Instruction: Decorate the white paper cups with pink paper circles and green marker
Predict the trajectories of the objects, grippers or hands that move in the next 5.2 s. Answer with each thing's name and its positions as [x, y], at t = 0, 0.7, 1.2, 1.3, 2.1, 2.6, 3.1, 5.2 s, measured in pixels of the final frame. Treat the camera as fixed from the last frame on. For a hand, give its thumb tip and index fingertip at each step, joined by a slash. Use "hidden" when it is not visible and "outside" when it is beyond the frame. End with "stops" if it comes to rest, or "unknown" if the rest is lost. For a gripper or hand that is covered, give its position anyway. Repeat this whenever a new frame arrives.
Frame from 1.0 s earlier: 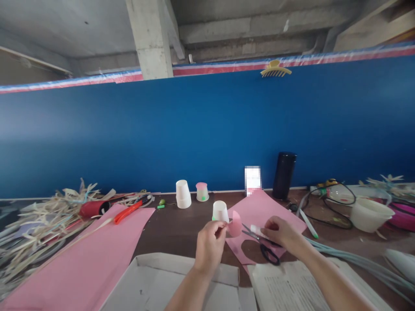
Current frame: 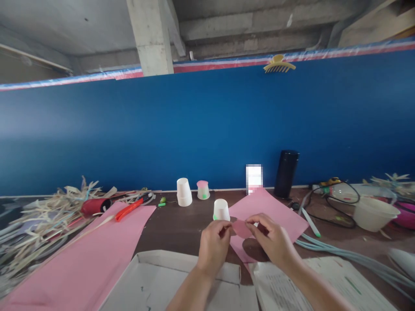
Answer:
pink paper circle: [241, 228] [241, 228] [241, 231] [242, 232] [243, 240] [243, 243] [241, 242] [232, 218]
left hand: [227, 229]/[234, 226] [228, 228]/[236, 226] [232, 231]/[240, 228] [233, 232]/[240, 226] [235, 232]/[244, 230] [238, 232]/[241, 234] [236, 233]/[239, 235] unknown
right hand: [249, 223]/[247, 224] [251, 224]/[247, 226] [249, 226]/[247, 227] [249, 226]/[247, 227] [244, 230]/[239, 224] [244, 228]/[244, 234] [243, 230]/[243, 237] [238, 227]/[238, 233]

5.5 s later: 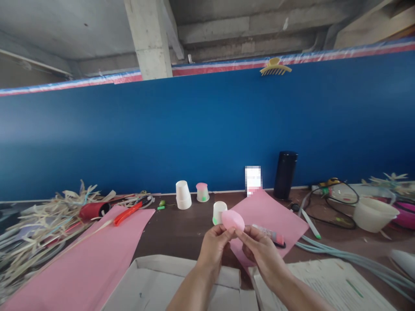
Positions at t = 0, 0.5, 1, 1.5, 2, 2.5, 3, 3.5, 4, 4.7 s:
pink paper circle: [233, 220] [234, 220] [232, 221] [234, 221] [226, 216] [216, 196] [218, 203] [218, 207] stops
left hand: [234, 228]/[233, 233] [235, 230]/[234, 233] [234, 229]/[234, 232] [236, 230]/[236, 232] [227, 223]/[227, 226] [219, 202]/[218, 206] [220, 207]/[218, 215] [221, 211]/[218, 217] stops
right hand: [239, 229]/[239, 236] [239, 229]/[242, 237] [239, 228]/[240, 236] [241, 228]/[243, 238] [238, 227]/[234, 226] [244, 223]/[241, 223] [240, 227]/[235, 226] [241, 222]/[237, 222] [235, 212]/[233, 212] [223, 217]/[229, 195]

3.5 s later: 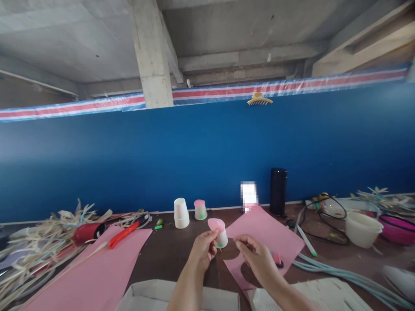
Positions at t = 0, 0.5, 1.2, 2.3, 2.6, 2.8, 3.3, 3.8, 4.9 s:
white paper cup with green rim: [221, 238] [221, 238] [216, 237] [217, 237] [217, 238] [216, 237] [216, 239] [217, 239] [211, 236]
right hand: [238, 240]/[234, 241] [232, 230]/[230, 229] [221, 235]/[226, 212] [222, 239]/[225, 214] [222, 239]/[224, 214] [223, 239]/[221, 215] [222, 238]/[219, 218] [222, 238]/[220, 218] [215, 232]/[216, 212]

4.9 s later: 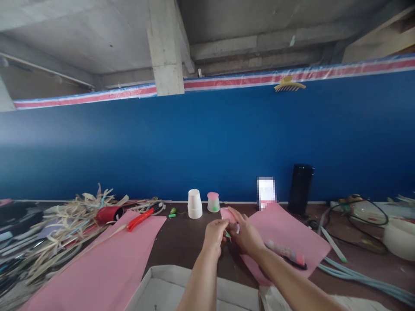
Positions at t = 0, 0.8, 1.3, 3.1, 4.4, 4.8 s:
pink paper circle: [228, 215] [211, 203] [210, 207] [251, 218] stops
white paper cup with green rim: [231, 230] [214, 213] [213, 216] [213, 212] stops
left hand: [229, 218]/[227, 225] [212, 206]/[213, 212] [211, 210]/[212, 216] [251, 223]/[251, 230] stops
right hand: [231, 226]/[232, 206] [214, 213]/[213, 197] [213, 217]/[215, 199] unknown

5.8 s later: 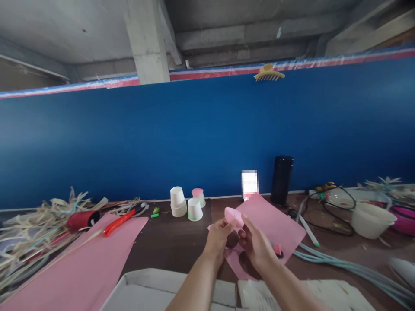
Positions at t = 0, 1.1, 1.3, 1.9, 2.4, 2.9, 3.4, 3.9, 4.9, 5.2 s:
pink paper circle: [234, 218] [239, 220] [240, 222] [236, 219] [238, 220] [230, 215] [230, 216] [235, 217] [233, 224] [230, 226]
left hand: [235, 220]/[236, 225] [239, 225]/[239, 228] [240, 227]/[239, 231] [236, 224]/[237, 229] [237, 224]/[238, 228] unknown
right hand: [243, 217]/[243, 225] [244, 217]/[250, 229] [244, 216]/[249, 226] [243, 217]/[247, 227] [244, 216]/[247, 225] [237, 221]/[237, 227] [235, 224]/[240, 232] [238, 221]/[241, 228] stops

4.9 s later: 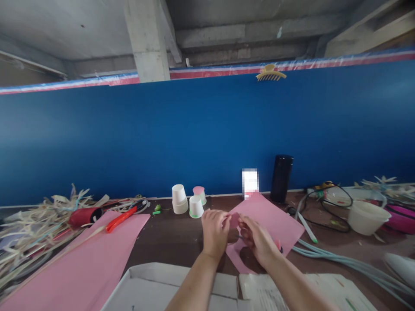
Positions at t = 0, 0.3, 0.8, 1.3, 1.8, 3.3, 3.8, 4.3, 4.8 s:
pink paper circle: [235, 220] [231, 223] [236, 232] [233, 230] [234, 227] [227, 221] [228, 222] [231, 226] [233, 226]
pink and white glue stick: [277, 244] [277, 244] [277, 244] [277, 244] [277, 244] hidden [257, 209] [245, 214] [242, 217]
left hand: [228, 217]/[232, 217] [226, 218]/[228, 219] [235, 223]/[234, 228] [231, 218]/[233, 222] [234, 222]/[234, 219] [225, 219]/[226, 213] [226, 220]/[228, 219] [228, 219]/[229, 226] [230, 220]/[229, 229]

